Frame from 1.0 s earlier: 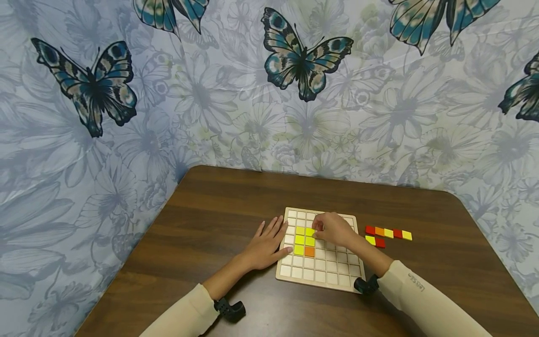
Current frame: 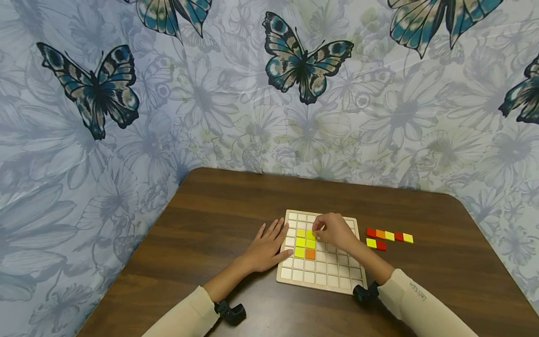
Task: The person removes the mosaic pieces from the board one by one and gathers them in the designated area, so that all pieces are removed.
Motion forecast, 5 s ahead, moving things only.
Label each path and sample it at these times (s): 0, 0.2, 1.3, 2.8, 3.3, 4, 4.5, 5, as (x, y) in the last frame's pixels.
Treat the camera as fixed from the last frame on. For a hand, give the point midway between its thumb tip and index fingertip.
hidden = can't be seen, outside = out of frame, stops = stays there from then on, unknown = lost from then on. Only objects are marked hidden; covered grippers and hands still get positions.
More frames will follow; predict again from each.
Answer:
yellow square tile: (311, 235) (311, 235) (329, 239) (360, 239) (371, 238) (384, 238) (391, 239) (393, 242)
right hand: (306, 233) (307, 233) (324, 238) (356, 236) (366, 234) (379, 235) (385, 237) (387, 239)

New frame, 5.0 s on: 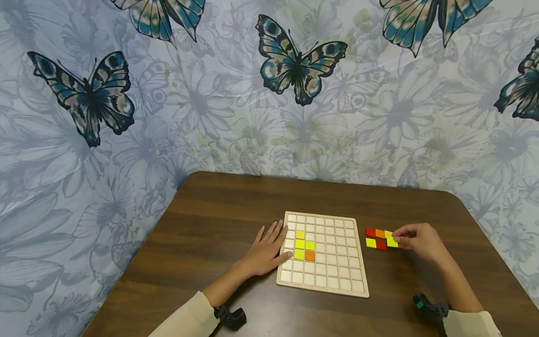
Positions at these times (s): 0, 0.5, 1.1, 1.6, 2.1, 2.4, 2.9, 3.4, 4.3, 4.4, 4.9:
right hand: (387, 239) (386, 242) (386, 243) (386, 242) (387, 242) (386, 240) (373, 235) (350, 239) (314, 247) (313, 247) (307, 246)

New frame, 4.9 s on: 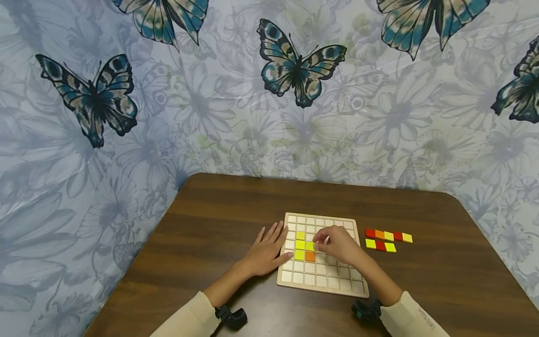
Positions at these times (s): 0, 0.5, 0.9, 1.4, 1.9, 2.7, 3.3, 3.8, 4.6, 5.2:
yellow square tile: (310, 246) (310, 246) (309, 245) (310, 246) (310, 247) (324, 237) (342, 235) (360, 233) (380, 232) (390, 236)
right hand: (307, 246) (306, 249) (304, 247) (304, 247) (305, 245) (319, 234) (337, 232) (355, 231) (376, 230) (387, 234)

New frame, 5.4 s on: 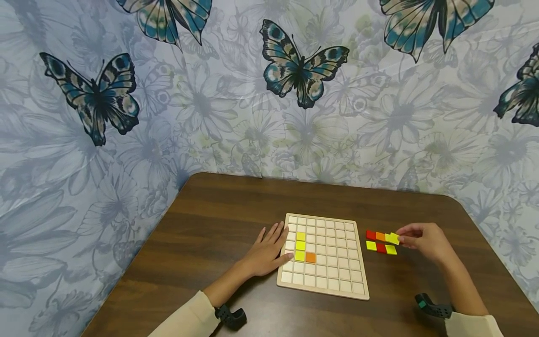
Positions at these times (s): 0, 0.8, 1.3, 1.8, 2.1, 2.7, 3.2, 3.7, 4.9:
yellow square tile: (394, 239) (403, 244) (403, 247) stops
right hand: (391, 238) (399, 241) (400, 243) (399, 244) (400, 245) (391, 234) (375, 232) (361, 233) (326, 246)

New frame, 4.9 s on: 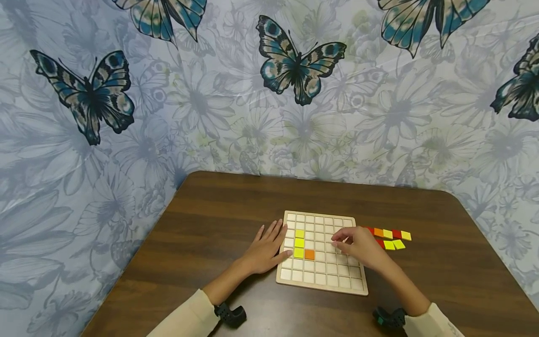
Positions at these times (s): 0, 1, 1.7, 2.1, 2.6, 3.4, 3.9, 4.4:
orange square tile: (309, 255) (309, 255) (309, 255) (309, 255) (310, 255) (332, 239) (347, 232) (361, 228)
right hand: (325, 243) (306, 253) (306, 254) (305, 252) (306, 250) (327, 236) (342, 228) (357, 224)

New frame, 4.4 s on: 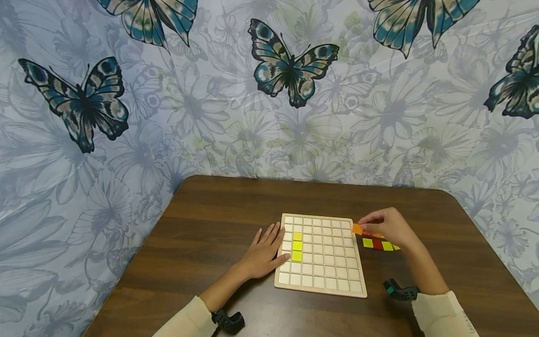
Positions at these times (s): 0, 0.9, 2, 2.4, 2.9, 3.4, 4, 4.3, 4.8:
orange square tile: (358, 229) (378, 230) (404, 238) (409, 242) (410, 245) stops
right hand: (354, 225) (373, 226) (401, 236) (406, 239) (406, 240) (404, 241) (405, 239) (399, 234) (374, 233)

